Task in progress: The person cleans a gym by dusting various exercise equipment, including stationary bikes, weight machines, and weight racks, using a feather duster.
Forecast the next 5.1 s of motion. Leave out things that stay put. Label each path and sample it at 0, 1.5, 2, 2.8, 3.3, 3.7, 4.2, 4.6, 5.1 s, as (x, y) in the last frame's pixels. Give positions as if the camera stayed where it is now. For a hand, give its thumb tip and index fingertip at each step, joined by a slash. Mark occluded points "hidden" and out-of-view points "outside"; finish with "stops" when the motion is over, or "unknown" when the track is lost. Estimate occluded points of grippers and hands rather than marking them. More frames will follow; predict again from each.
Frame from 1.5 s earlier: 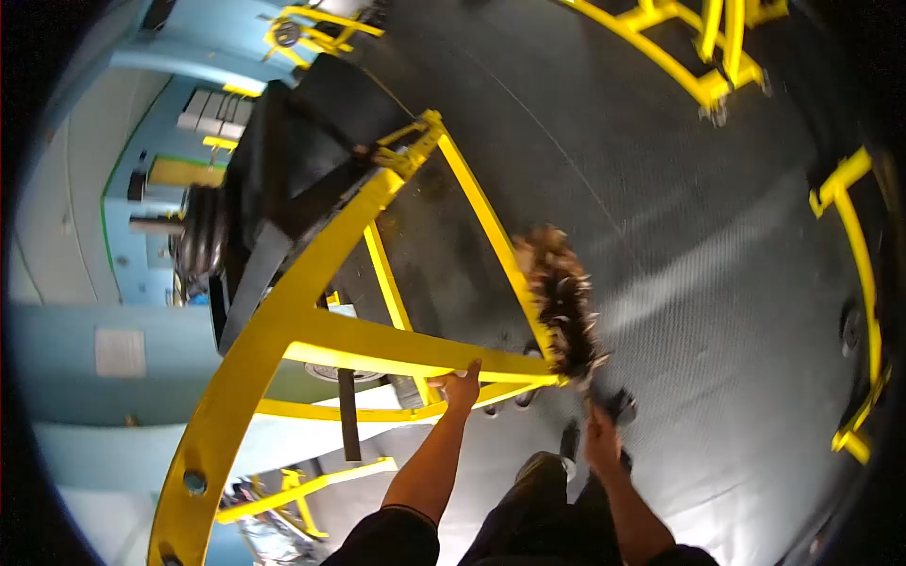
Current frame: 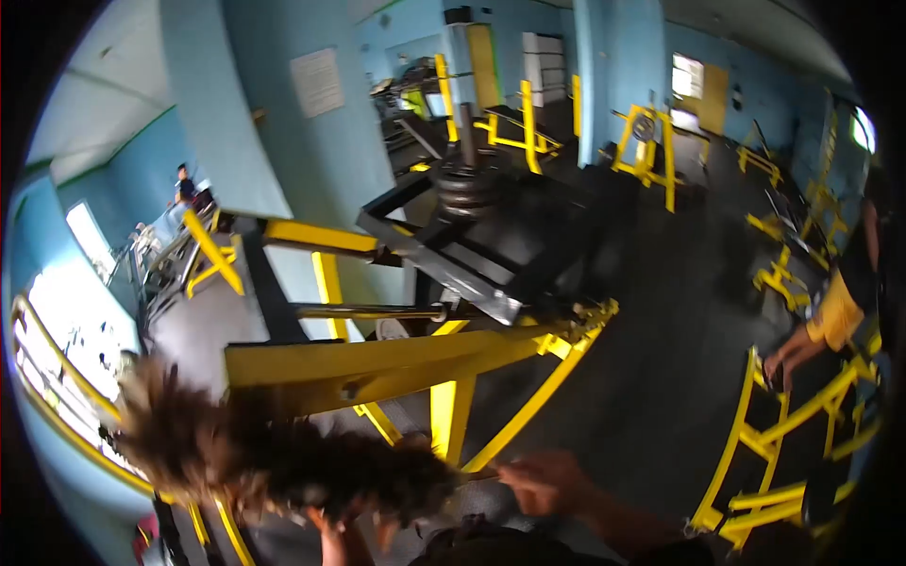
brown feather duster: (290, 456) (598, 308) (670, 276) (484, 148) (565, 181) (494, 139) (515, 151) (573, 170) (571, 179)
left hand: (286, 469)/(295, 449) (582, 312)/(570, 294) (580, 291)/(565, 274) (505, 199)/(479, 193) (495, 180)/(467, 177) (512, 180)/(487, 166) (513, 190)/(489, 166) (513, 193)/(487, 166) (548, 218)/(521, 205)
right hand: (519, 474)/(506, 457) (644, 356)/(642, 351) (680, 351)/(680, 351) (556, 164)/(548, 160) (645, 173)/(640, 169) (565, 144)/(560, 142) (548, 142)/(545, 143) (634, 156)/(629, 152) (608, 139)/(609, 141)

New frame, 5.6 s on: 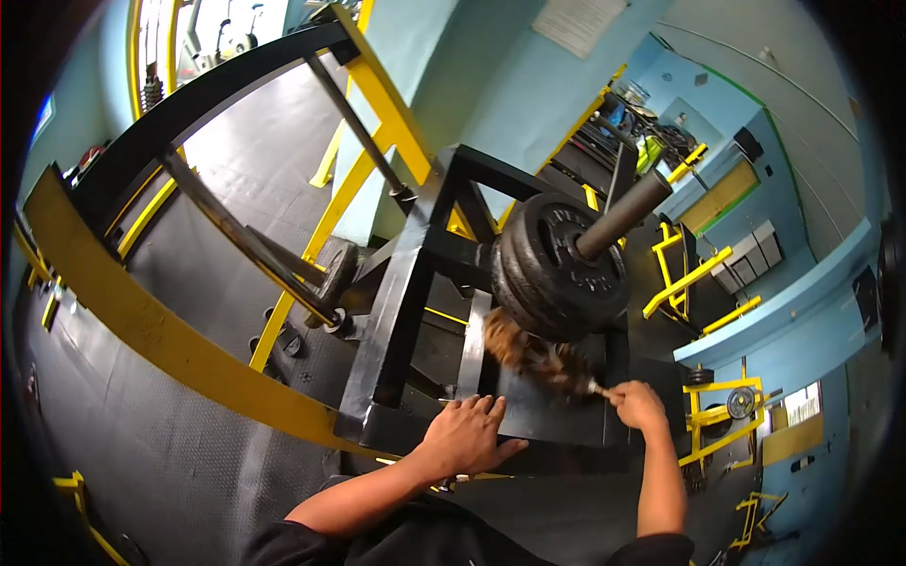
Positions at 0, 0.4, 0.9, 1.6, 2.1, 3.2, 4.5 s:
brown feather duster: (541, 358) (541, 339) (541, 355) (576, 360) (651, 433) (517, 487) (562, 369)
left hand: (525, 443)/(497, 397) (522, 443)/(495, 397) (518, 443)/(491, 397) (514, 446)/(493, 389) (521, 459)/(508, 395) (636, 470)/(653, 425) (623, 330)/(632, 305)
right hand: (620, 397)/(616, 390) (597, 388)/(591, 381) (621, 418)/(616, 407) (602, 411)/(604, 402) (676, 546)/(682, 533) (513, 537)/(508, 537) (565, 417)/(551, 412)

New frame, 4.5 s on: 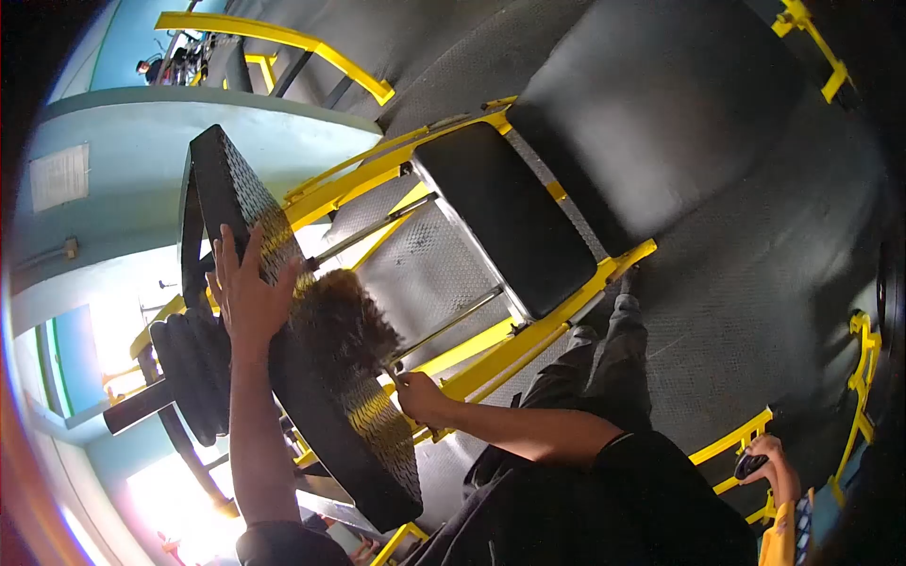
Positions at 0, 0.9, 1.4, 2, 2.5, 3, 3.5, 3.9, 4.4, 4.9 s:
brown feather duster: (351, 325) (304, 204) (118, 259) (171, 283) (149, 264) (224, 50) (329, 178) (396, 204) (456, 219) (532, 311)
left hand: (287, 263)/(253, 223) (287, 262)/(241, 215) (255, 258)/(203, 233) (243, 258)/(208, 235) (240, 259)/(211, 236) (264, 256)/(221, 229) (293, 267)/(269, 240) (291, 271)/(273, 246) (292, 273)/(274, 250) (293, 269)/(279, 256)
right hand: (391, 387)/(389, 377) (353, 255)/(349, 247) (95, 147)/(99, 149) (151, 254)/(162, 243) (116, 197)/(122, 190) (337, 100)/(339, 90) (383, 234)/(378, 221) (433, 271)/(430, 259) (519, 290)/(516, 272) (617, 311)/(613, 308)

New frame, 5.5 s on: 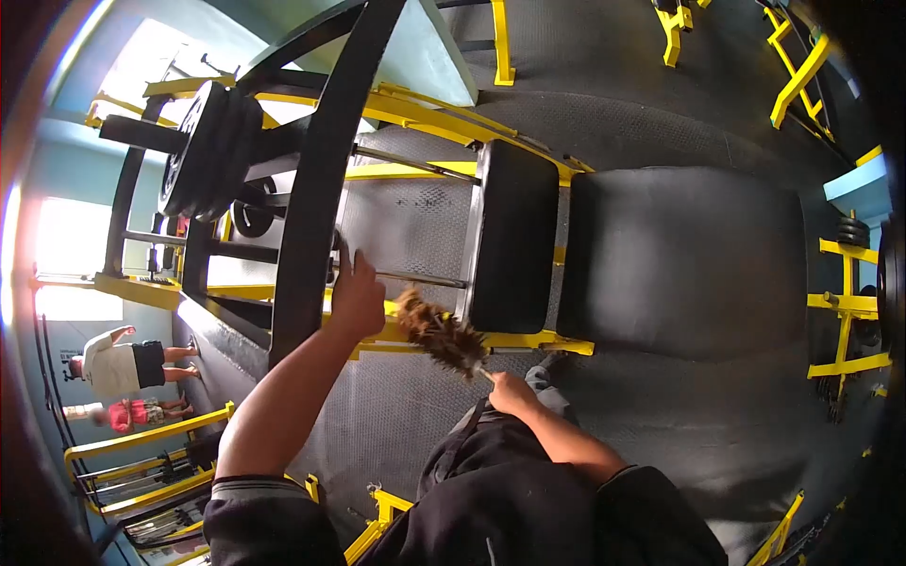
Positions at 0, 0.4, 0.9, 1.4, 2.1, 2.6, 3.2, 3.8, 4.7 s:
brown feather duster: (442, 335) (440, 349) (532, 372) (556, 360) (601, 303) (590, 273) (644, 350) (730, 396) (806, 364)
left hand: (374, 303)/(367, 287) (355, 348)/(343, 324) (412, 397)/(413, 367) (442, 422)/(440, 410) (628, 349)/(617, 336) (574, 435)/(561, 429) (574, 402)/(565, 393) (605, 418)/(594, 404) (732, 390)/(722, 374)
right hand: (492, 391)/(483, 378) (481, 406)/(477, 396) (551, 424)/(551, 418) (568, 403)/(569, 400) (625, 303)/(627, 308) (603, 306)/(604, 308) (668, 392)/(665, 393) (708, 427)/(700, 431) (776, 438)/(773, 435)

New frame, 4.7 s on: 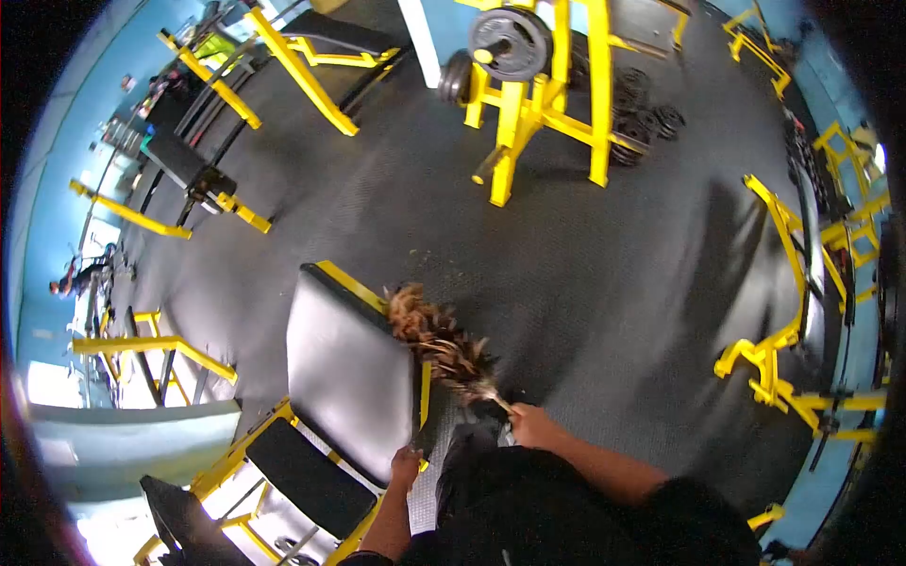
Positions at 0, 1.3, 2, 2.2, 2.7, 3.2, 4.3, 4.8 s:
brown feather duster: (442, 347) (312, 240) (284, 264) (272, 291) (265, 353) (284, 323) (258, 379) (275, 359)
left hand: (421, 450)/(410, 446) (341, 291)/(339, 292) (297, 278)/(296, 297) (298, 278)/(294, 302) (288, 264)/(289, 300) (267, 243)/(278, 261) (276, 316)/(291, 337) (276, 316)/(290, 336)
right hand: (501, 425)/(500, 423) (368, 202)/(374, 202) (310, 213)/(316, 215) (294, 248)/(300, 249) (273, 322)/(278, 320) (280, 284)/(281, 279) (247, 338)/(251, 338) (256, 343)/(259, 344)

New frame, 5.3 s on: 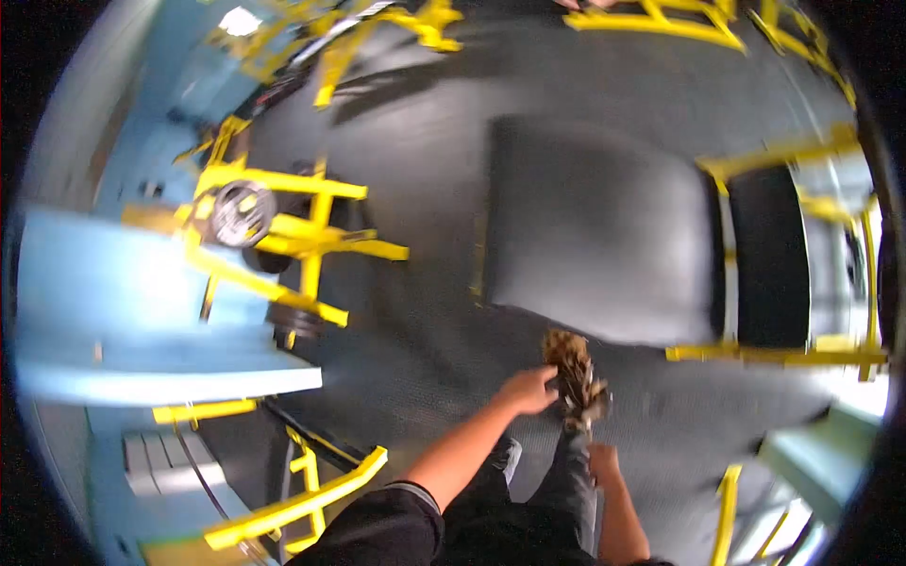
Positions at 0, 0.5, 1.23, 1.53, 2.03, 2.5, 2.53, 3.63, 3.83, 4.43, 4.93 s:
brown feather duster: (576, 382) (417, 328) (364, 290) (343, 218) (332, 118) (325, 105) (324, 104) (286, 81) (284, 80) (253, 93) (260, 84)
left hand: (555, 394)/(552, 369) (398, 474)/(399, 473) (374, 396)/(379, 402) (346, 294)/(350, 297) (334, 146)/(349, 153) unknown
right hand: (587, 448)/(587, 452) (480, 432)/(503, 435) (411, 352)/(434, 356) (378, 262)/(405, 264) (353, 134)/(365, 132) unknown

